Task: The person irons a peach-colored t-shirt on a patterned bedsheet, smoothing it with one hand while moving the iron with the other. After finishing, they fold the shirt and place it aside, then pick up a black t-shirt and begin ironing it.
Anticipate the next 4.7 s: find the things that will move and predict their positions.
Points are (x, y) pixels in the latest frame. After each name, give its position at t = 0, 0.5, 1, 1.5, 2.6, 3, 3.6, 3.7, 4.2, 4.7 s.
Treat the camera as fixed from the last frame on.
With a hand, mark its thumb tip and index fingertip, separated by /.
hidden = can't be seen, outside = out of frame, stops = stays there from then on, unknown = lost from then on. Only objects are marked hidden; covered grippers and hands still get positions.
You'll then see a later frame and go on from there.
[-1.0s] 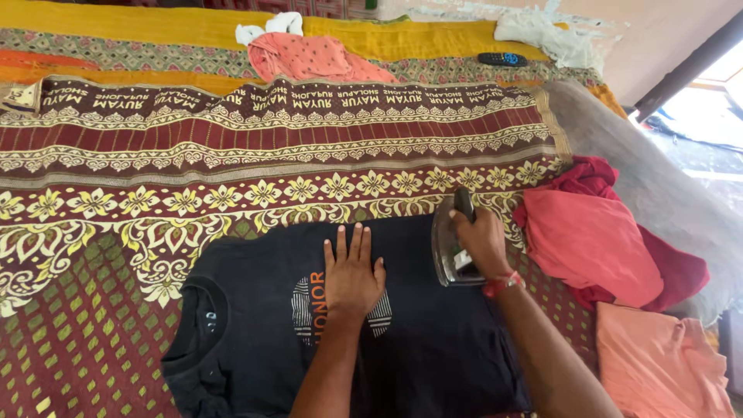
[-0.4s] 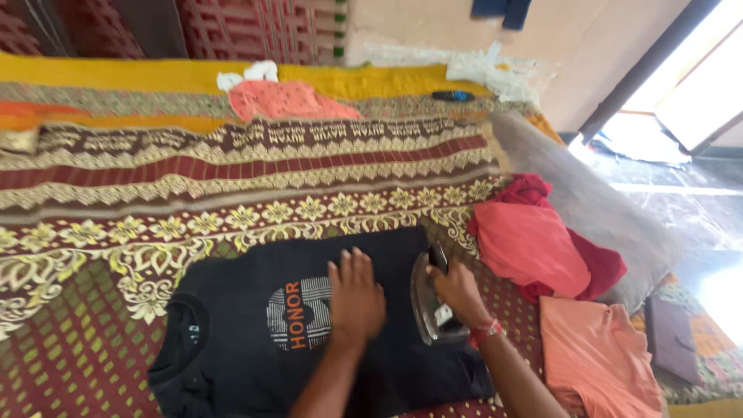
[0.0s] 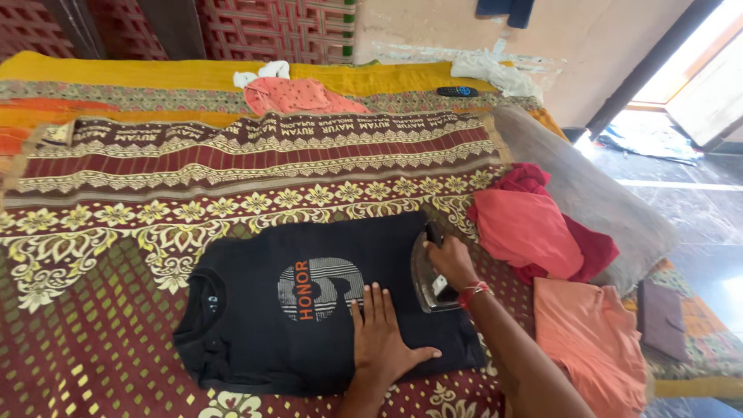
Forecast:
clothes iron with black handle: (437, 271) (451, 321) (417, 305) (359, 316) (294, 327) (255, 297) (274, 295) (272, 279) (249, 289) (230, 286)
left hand: (440, 353)/(380, 290) (431, 383)/(368, 309) (400, 339)/(357, 306) (315, 313)/(302, 283) (253, 302)/(240, 280) (207, 312)/(196, 300) (198, 264)/(183, 266) (186, 264)/(177, 264) (202, 297)/(181, 276) (181, 305)/(176, 299)
right hand: (428, 243)/(436, 255) (443, 286)/(450, 298) (408, 273)/(418, 289) (347, 293)/(359, 304) (278, 301)/(283, 308) (240, 275)/(254, 287) (261, 271)/(274, 282) (255, 258)/(268, 269) (228, 261)/(240, 272) (209, 261)/(224, 271)

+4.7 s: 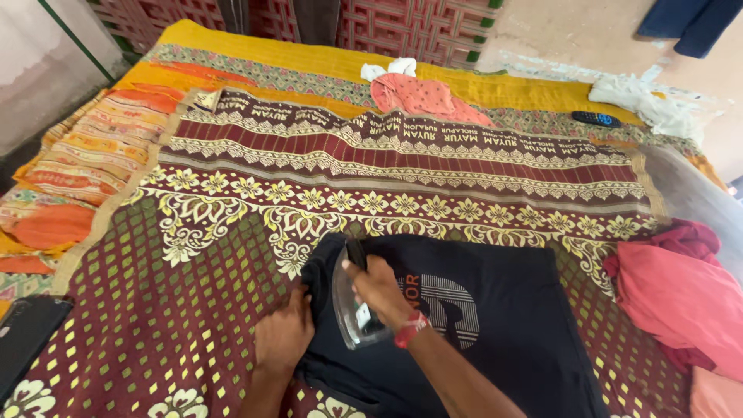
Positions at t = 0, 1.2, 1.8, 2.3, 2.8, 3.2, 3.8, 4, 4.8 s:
clothes iron with black handle: (359, 295) (345, 324) (349, 286) (399, 318) (431, 305) (467, 309) (511, 310) (505, 290) (567, 282)
left hand: (308, 300)/(303, 293) (305, 313)/(303, 297) (306, 309)/(304, 297) (307, 307)/(304, 298) (304, 307)/(303, 298) (304, 307)/(302, 299) (343, 286)/(341, 271) (387, 271)/(372, 243) (382, 277)/(352, 243)
right hand: (344, 264)/(355, 277) (331, 290)/(344, 291) (337, 256)/(350, 264) (385, 287)/(397, 295) (425, 273)/(436, 282) (459, 278)/(468, 294) (505, 279)/(511, 296) (503, 258)/(510, 274) (564, 251)/(566, 269)

